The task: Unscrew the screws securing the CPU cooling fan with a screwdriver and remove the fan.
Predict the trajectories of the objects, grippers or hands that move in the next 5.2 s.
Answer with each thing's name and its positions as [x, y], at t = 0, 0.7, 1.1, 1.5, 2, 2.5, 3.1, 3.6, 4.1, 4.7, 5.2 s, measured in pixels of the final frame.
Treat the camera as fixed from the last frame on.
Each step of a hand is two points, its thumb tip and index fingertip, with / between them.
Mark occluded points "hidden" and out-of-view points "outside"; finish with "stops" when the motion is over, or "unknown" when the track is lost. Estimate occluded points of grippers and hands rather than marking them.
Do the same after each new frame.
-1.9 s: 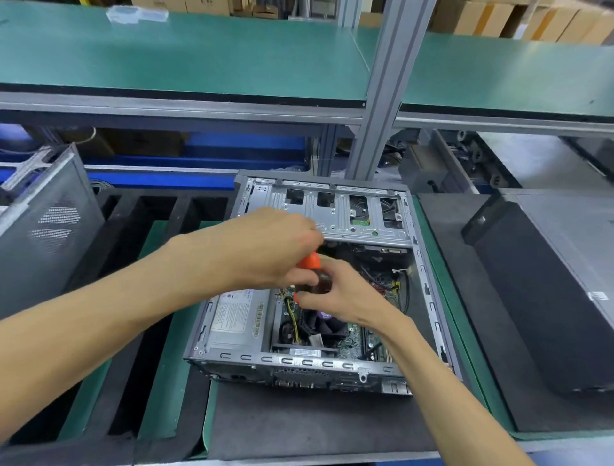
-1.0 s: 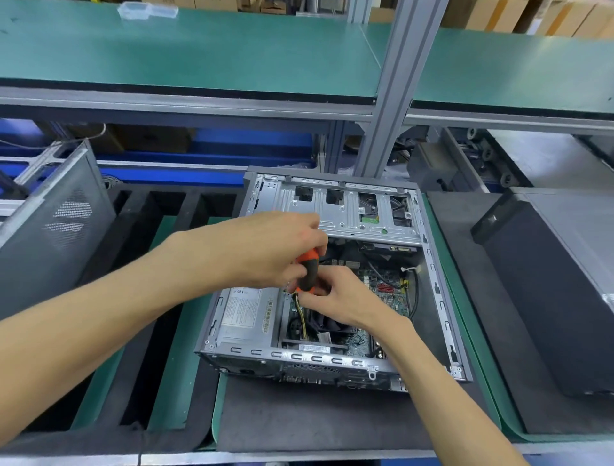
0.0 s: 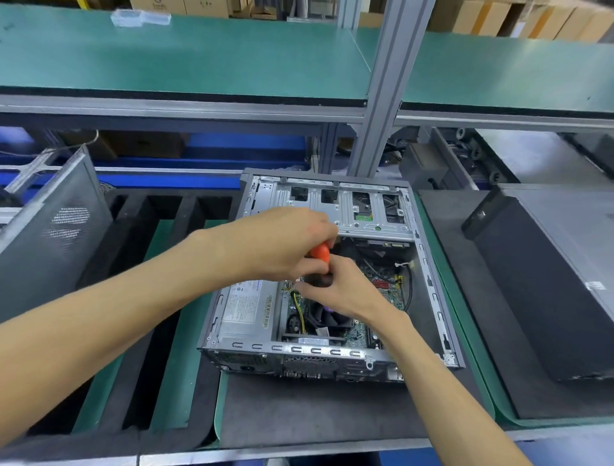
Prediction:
orange and black screwdriver: [319, 263] [311, 259] [314, 262] [324, 270] [316, 266] [322, 282] [429, 238] [409, 243] [387, 243] [385, 248] [382, 246]
black CPU fan with metal heatsink: [326, 315] [326, 315] [326, 315] [326, 315] [326, 315] [326, 315] [333, 306] stops
left hand: [331, 263]/[322, 252] [337, 253]/[313, 238] [339, 252]/[299, 242] [322, 272]/[340, 261] [312, 265]/[336, 258] [358, 250]/[299, 261] [338, 334]/[344, 281] [338, 329]/[342, 282] [337, 329]/[343, 282] [338, 330]/[340, 285] [383, 255]/[409, 227]
right hand: [297, 283]/[301, 283] [288, 279]/[299, 267] [282, 280]/[295, 263] [298, 286]/[316, 281] [293, 282]/[302, 284] [287, 291]/[300, 285] [407, 227]/[413, 249] [385, 230]/[388, 250] [363, 239]/[368, 258] [356, 247]/[364, 261] [355, 263]/[363, 272]

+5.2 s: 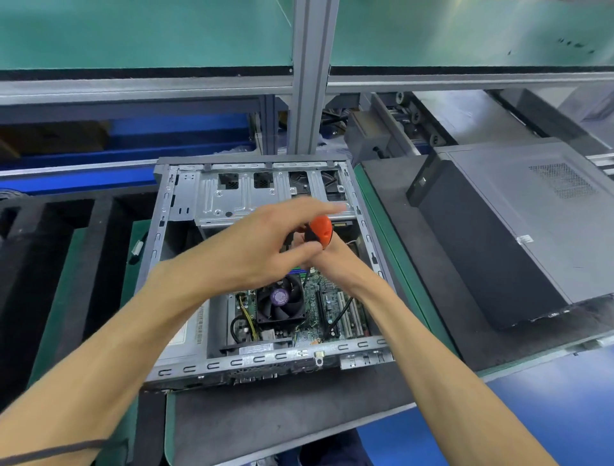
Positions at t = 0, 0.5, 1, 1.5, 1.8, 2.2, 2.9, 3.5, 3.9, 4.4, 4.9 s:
orange and black screwdriver: [319, 233] [313, 230] [303, 221] [333, 240] [335, 226] [317, 241] [305, 237] [321, 235] [319, 228] stops
left hand: [318, 245]/[342, 210] [337, 218]/[294, 216] [317, 224]/[296, 213] [330, 239]/[340, 224] [353, 219]/[318, 210] [310, 239]/[328, 227] [302, 227]/[321, 212] [343, 205]/[302, 210] [319, 231]/[314, 220] [341, 214]/[296, 205] [331, 219]/[296, 211]
right hand: [294, 256]/[305, 263] [286, 254]/[307, 240] [286, 249]/[303, 224] [308, 251]/[326, 251] [303, 248]/[316, 231] [302, 251]/[307, 246] [302, 246]/[297, 231] [295, 250]/[302, 242] [303, 253]/[308, 227] [296, 247]/[309, 233] [289, 250]/[303, 238]

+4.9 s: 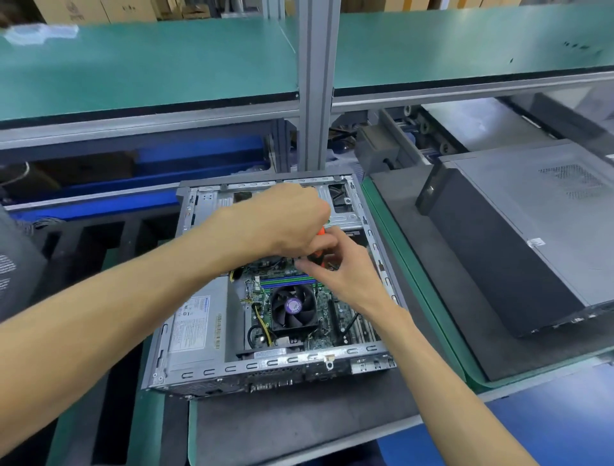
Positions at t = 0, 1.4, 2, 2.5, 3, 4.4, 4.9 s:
orange and black screwdriver: [320, 239] [347, 250] [339, 252] [335, 252] [331, 252] [347, 248] [338, 252]
left hand: [335, 230]/[302, 224] [287, 333]/[288, 283] stops
right hand: [298, 261]/[311, 249] [353, 219]/[338, 251] [340, 225]/[330, 248] [342, 212]/[332, 239] [340, 205]/[320, 239] [354, 194]/[350, 231] [331, 211]/[337, 245]

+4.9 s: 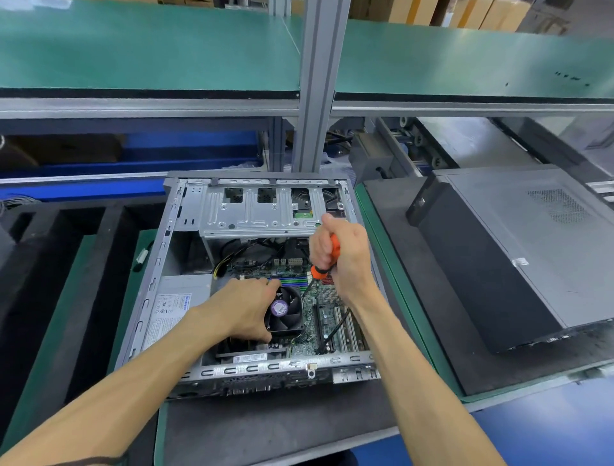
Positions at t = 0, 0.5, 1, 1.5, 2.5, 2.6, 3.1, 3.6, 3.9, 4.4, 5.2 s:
orange and black screwdriver: [328, 258] [316, 252] [318, 253] [312, 254] [312, 248] [317, 249] [330, 247] [324, 247] [325, 246] [314, 256] [314, 248]
left hand: [271, 334]/[276, 284] [271, 333]/[276, 282] [269, 334]/[276, 284] [271, 335]/[276, 283] [271, 334]/[276, 283] [272, 334]/[276, 283] [271, 333]/[277, 284] [279, 338]/[280, 279] [290, 336]/[284, 287] stops
right hand: [324, 214]/[328, 250] [331, 206]/[308, 239] [319, 206]/[320, 233] [307, 203]/[315, 227] [317, 215]/[299, 228] [328, 213]/[303, 226] [326, 211]/[324, 228] [328, 211]/[312, 216] [332, 209]/[325, 215] [331, 207]/[313, 228] [306, 213]/[314, 223]

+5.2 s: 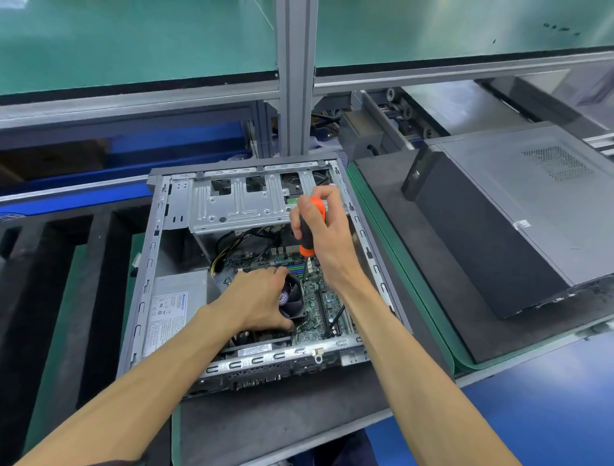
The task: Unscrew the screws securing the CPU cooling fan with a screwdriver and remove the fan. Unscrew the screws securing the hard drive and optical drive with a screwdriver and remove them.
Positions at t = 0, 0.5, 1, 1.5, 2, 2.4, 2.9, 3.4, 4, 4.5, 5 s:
orange and black screwdriver: [309, 232] [308, 226] [312, 230] [310, 225] [321, 224] [339, 218] [356, 215] [128, 240] [94, 223] [187, 202] [264, 190]
black CPU fan with metal heatsink: [284, 299] [283, 299] [285, 300] [284, 298] [283, 299] [285, 293] [272, 233] outside [34, 315] [110, 290] [130, 317]
left hand: [295, 323]/[285, 271] [295, 322]/[286, 270] [295, 322]/[286, 268] [296, 322]/[287, 266] [295, 322]/[286, 271] [298, 317]/[293, 260] [278, 218]/[280, 230] outside/[53, 208] [66, 310]/[42, 312] [133, 293]/[94, 293] [149, 304]/[111, 309]
right hand: [297, 196]/[306, 206] [317, 188]/[293, 191] [313, 190]/[296, 193] [320, 185]/[291, 206] [329, 188]/[307, 189] [347, 182]/[347, 192] [373, 169]/[348, 188] [55, 199]/[84, 224] [61, 184]/[68, 203] [171, 163]/[170, 179] [257, 153]/[253, 165]

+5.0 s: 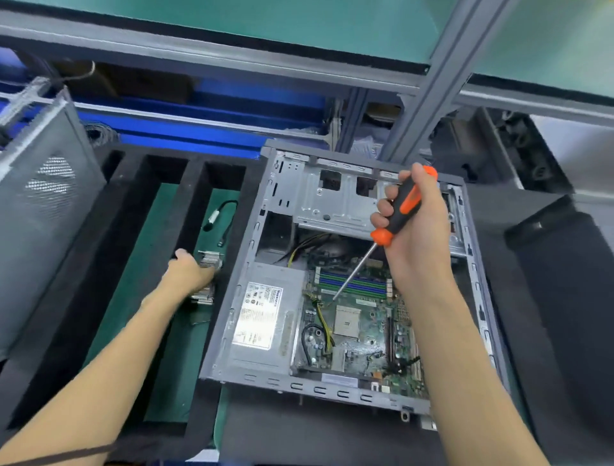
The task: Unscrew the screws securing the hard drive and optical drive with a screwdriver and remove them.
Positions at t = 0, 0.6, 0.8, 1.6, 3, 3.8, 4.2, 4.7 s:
orange and black screwdriver: [400, 211] [457, 258] [459, 262] [477, 265] [358, 241] [327, 250] [329, 253] [320, 257]
left hand: [220, 269]/[185, 260] [351, 362]/[328, 341] [355, 338]/[329, 337] [420, 379]/[416, 346] [314, 337]/[301, 323] [319, 335]/[307, 326] [323, 337]/[309, 334] [325, 333]/[315, 335]
right hand: [408, 168]/[398, 181] [474, 215]/[457, 227] [482, 223]/[461, 232] [505, 232]/[480, 238] [360, 205]/[345, 230] [320, 221]/[312, 236] [319, 213]/[339, 222] [309, 231]/[327, 225]

